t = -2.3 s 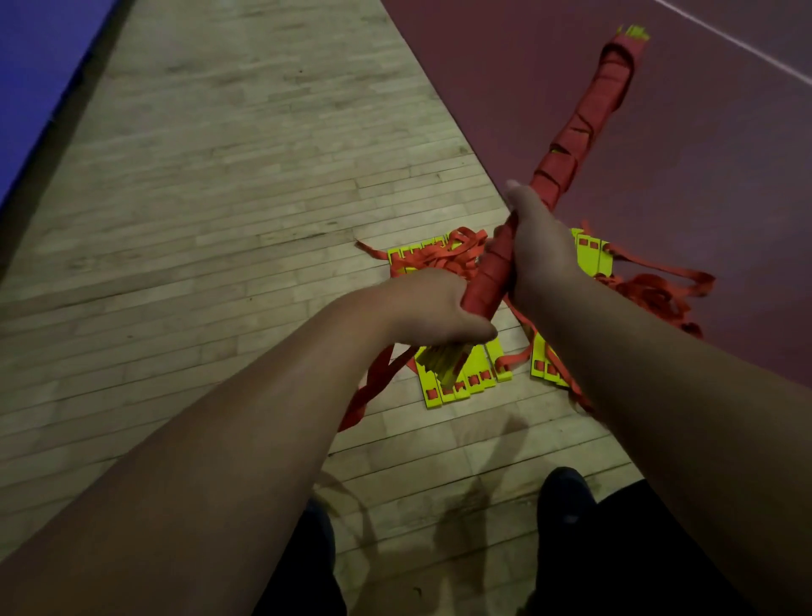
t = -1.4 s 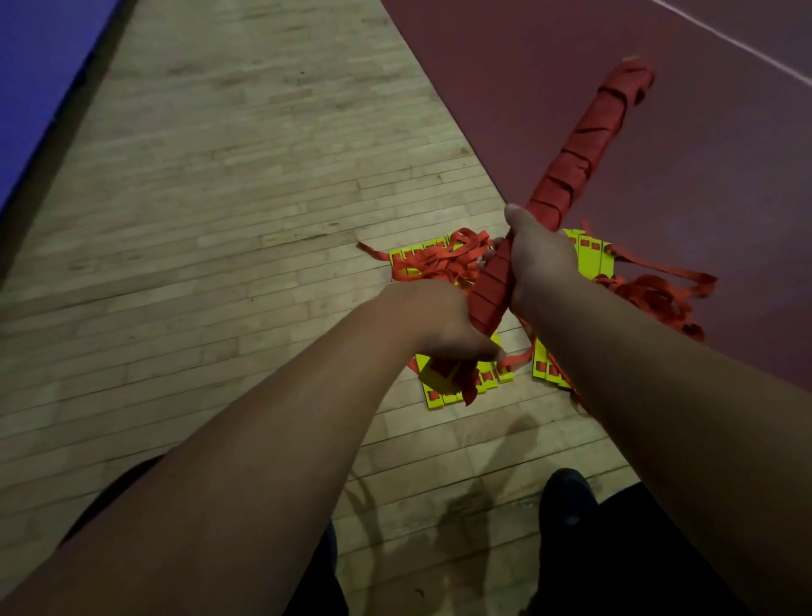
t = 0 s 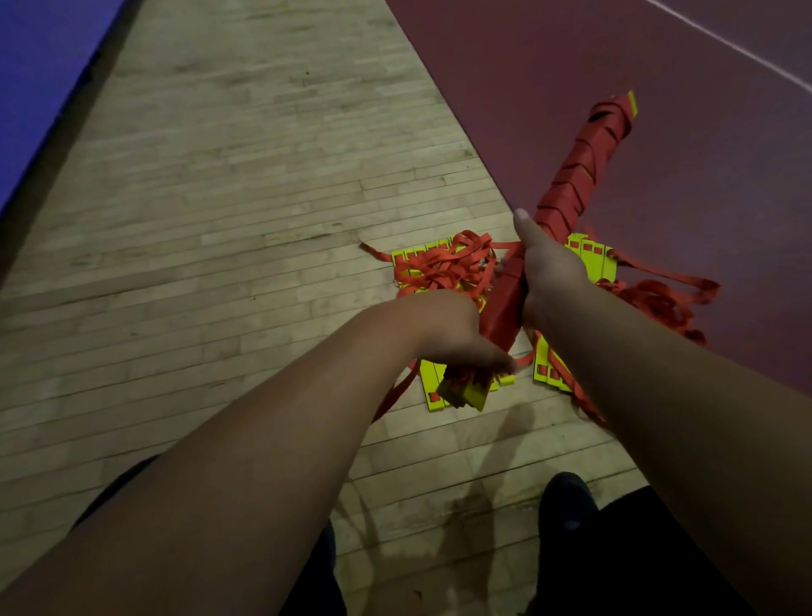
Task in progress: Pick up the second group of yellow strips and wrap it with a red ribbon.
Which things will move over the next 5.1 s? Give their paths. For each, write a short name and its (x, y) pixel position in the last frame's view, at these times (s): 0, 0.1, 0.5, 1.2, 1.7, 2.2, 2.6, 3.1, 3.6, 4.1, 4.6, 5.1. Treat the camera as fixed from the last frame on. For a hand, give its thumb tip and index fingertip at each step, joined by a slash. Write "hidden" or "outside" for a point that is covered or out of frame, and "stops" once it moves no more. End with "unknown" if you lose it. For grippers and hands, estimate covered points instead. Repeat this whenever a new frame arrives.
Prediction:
yellow strip bundle wrapped in red ribbon: (540, 241) (544, 233) (540, 222) (542, 242) (541, 221) (546, 240) (552, 221) (558, 201) (570, 193) (574, 183) (548, 204) (529, 185)
left hand: (515, 359)/(456, 357) (515, 343)/(470, 346) (535, 316)/(503, 330) (509, 356)/(460, 360) (526, 329)/(486, 349) (515, 363)/(443, 365) (515, 326)/(482, 339) (507, 305)/(461, 332) (506, 356)/(442, 348) (515, 302)/(497, 348) (481, 335)/(443, 354) (515, 325)/(465, 338)
right hand: (511, 207)/(509, 243) (521, 199)/(512, 231) (528, 183)/(510, 201) (517, 215)/(514, 239) (525, 189)/(518, 203) (517, 227)/(529, 236) (546, 188)/(529, 208) (538, 171)/(527, 200) (535, 187)/(535, 210) (577, 147)/(524, 164) (509, 186)/(510, 223) (515, 175)/(499, 203)

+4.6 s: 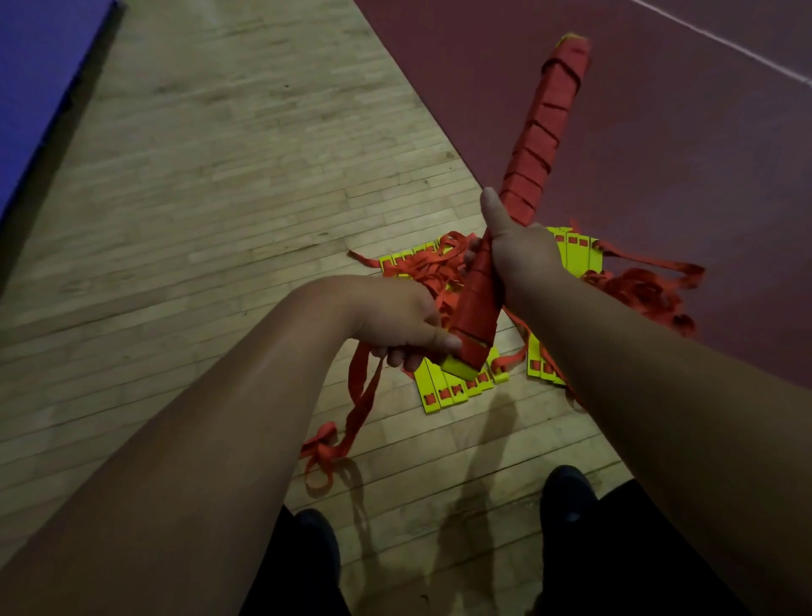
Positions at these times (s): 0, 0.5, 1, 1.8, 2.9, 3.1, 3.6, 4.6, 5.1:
yellow strip bundle wrapped in red ribbon: (518, 203) (497, 186) (493, 189) (472, 209) (477, 212) (483, 225) (469, 243) (471, 251) (458, 254)
left hand: (462, 337)/(426, 358) (493, 325)/(447, 341) (482, 310)/(444, 346) (464, 375)/(444, 372) (492, 347)/(449, 356) (485, 360)/(455, 369) (492, 354)/(440, 374) (475, 354)/(436, 367) (475, 323)/(435, 341)
right hand: (479, 188)/(485, 224) (483, 178)/(472, 206) (499, 157)/(466, 199) (482, 154)/(440, 213) (451, 201)/(461, 214) (463, 184)/(457, 204) (440, 203)/(452, 225) (434, 211)/(451, 232) (443, 212)/(442, 228)

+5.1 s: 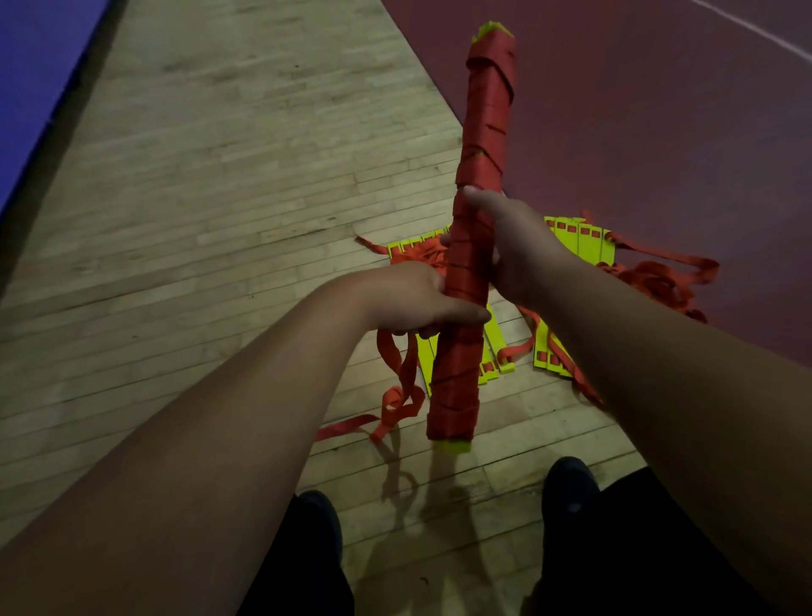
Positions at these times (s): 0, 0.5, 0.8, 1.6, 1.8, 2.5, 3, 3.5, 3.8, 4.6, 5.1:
yellow strip bundle wrapped in red ribbon: (472, 239) (487, 249) (469, 254) (492, 255) (478, 269) (488, 265) (469, 285) (470, 275) (477, 285) (442, 242) (388, 185)
left hand: (487, 310)/(446, 327) (509, 298)/(468, 334) (504, 313)/(453, 331) (506, 330)/(471, 342) (481, 345)/(449, 348) (489, 344)/(482, 345) (468, 351)/(441, 346) (486, 328)/(458, 335) (482, 334)/(471, 337) (464, 235)/(436, 269) (403, 159)/(389, 207)
right hand: (458, 194)/(456, 211) (461, 196)/(463, 201) (449, 203)/(451, 228) (464, 183)/(463, 195) (446, 211)/(458, 216) (483, 161)/(446, 182) (443, 213)/(451, 221) (460, 184)/(446, 208) (456, 183)/(440, 199) (477, 184)/(447, 238) (454, 283)/(441, 289)

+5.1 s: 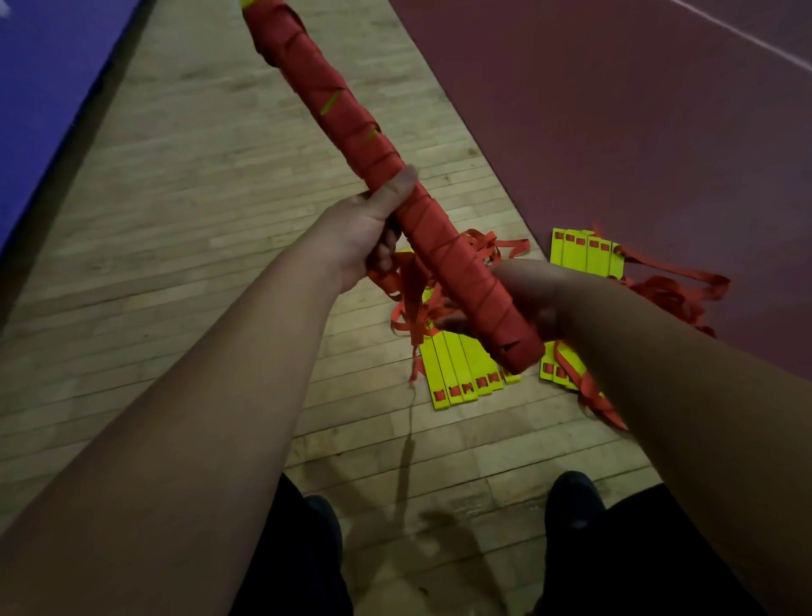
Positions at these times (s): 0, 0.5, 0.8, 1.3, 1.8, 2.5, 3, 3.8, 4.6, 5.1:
yellow strip bundle wrapped in red ribbon: (400, 197) (361, 188) (381, 186) (388, 190) (414, 195) (394, 192) (442, 208) (430, 212) (448, 212) (438, 216)
left hand: (416, 172)/(401, 218) (387, 177)/(381, 208) (419, 178)/(413, 213) (425, 182)/(421, 215) (440, 183)/(433, 222) (427, 188)/(414, 224) (461, 203)/(453, 236) (404, 253)/(425, 242) (389, 295)/(422, 278) (415, 230)/(417, 252)
right hand: (462, 293)/(449, 299) (495, 297)/(490, 310) (419, 297)/(417, 299) (436, 323)/(439, 350) (427, 308)/(430, 302) (472, 244)/(461, 254) (479, 197)/(445, 287) (447, 217)/(457, 270) (449, 221)/(477, 248) (447, 263)/(468, 247)

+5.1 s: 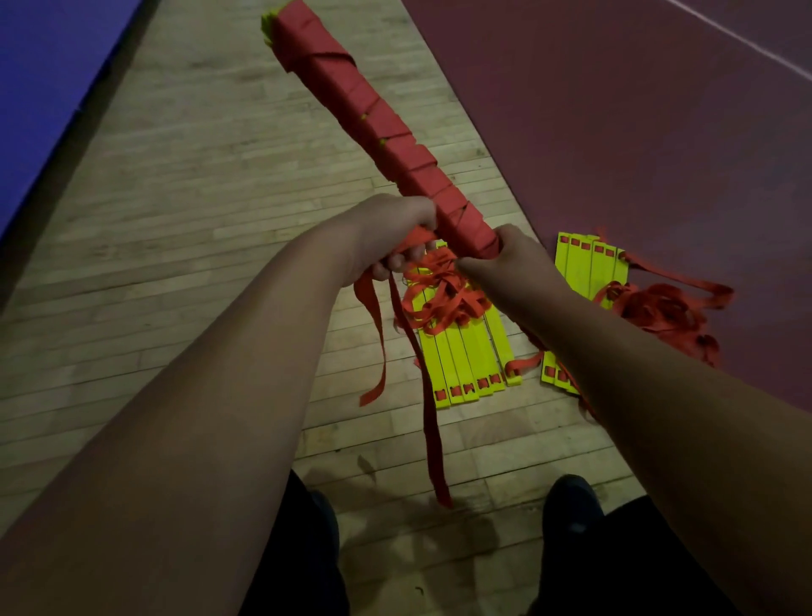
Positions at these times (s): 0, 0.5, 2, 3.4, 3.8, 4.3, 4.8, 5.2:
yellow strip bundle wrapped in red ribbon: (450, 213) (435, 214) (447, 202) (437, 216) (465, 230) (466, 231) (454, 244) (469, 257)
left hand: (427, 227)/(429, 248) (447, 174)/(426, 226) (442, 155)/(423, 215) (441, 170)/(428, 225) (438, 172)/(449, 217) (445, 196)/(429, 231) (454, 195)/(438, 236) (468, 207)/(461, 237)
right hand: (457, 261)/(479, 246) (426, 269)/(464, 238) (437, 267)/(451, 273) (443, 261)/(464, 252) (463, 239)/(438, 283) (449, 255)/(459, 270) (432, 275)/(458, 262) (451, 290)/(431, 307)

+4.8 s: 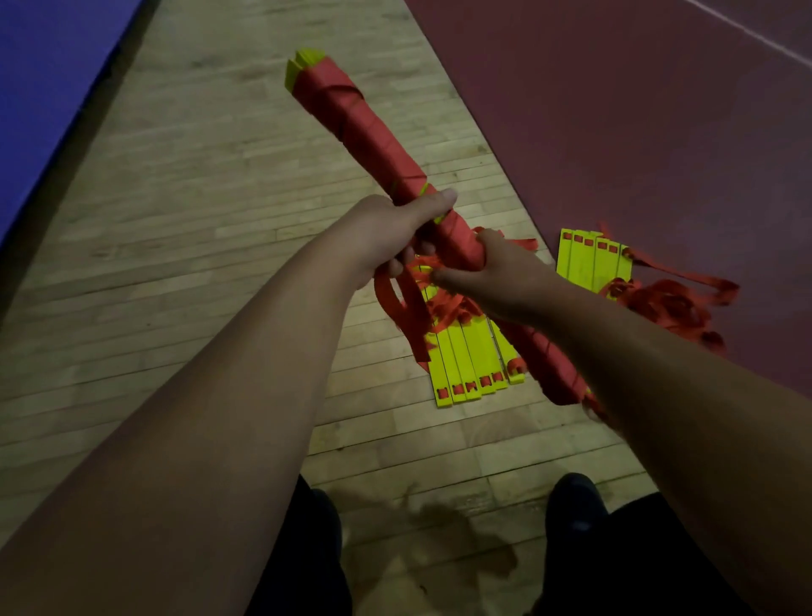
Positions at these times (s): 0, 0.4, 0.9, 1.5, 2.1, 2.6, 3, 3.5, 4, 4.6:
yellow strip bundle wrapped in red ribbon: (454, 241) (470, 254) (471, 282) (473, 268) (465, 284) (459, 275) (470, 276) (469, 270) (475, 291) (353, 277)
left hand: (454, 192)/(439, 233) (468, 203)/(462, 234) (462, 223)/(441, 256) (452, 168)/(433, 226) (441, 195)/(425, 252) (447, 171)/(428, 241) (446, 186)/(432, 245) (439, 160)/(427, 224) (437, 215)/(436, 242) (353, 202)/(345, 220)
right hand: (433, 273)/(459, 260) (451, 288)/(431, 306) (439, 295)/(467, 287) (440, 252)/(439, 284) (420, 288)/(453, 294) (429, 280)/(433, 290) (432, 289)/(454, 276) (442, 245)/(437, 266) (430, 276)/(460, 253) (337, 290)/(344, 236)

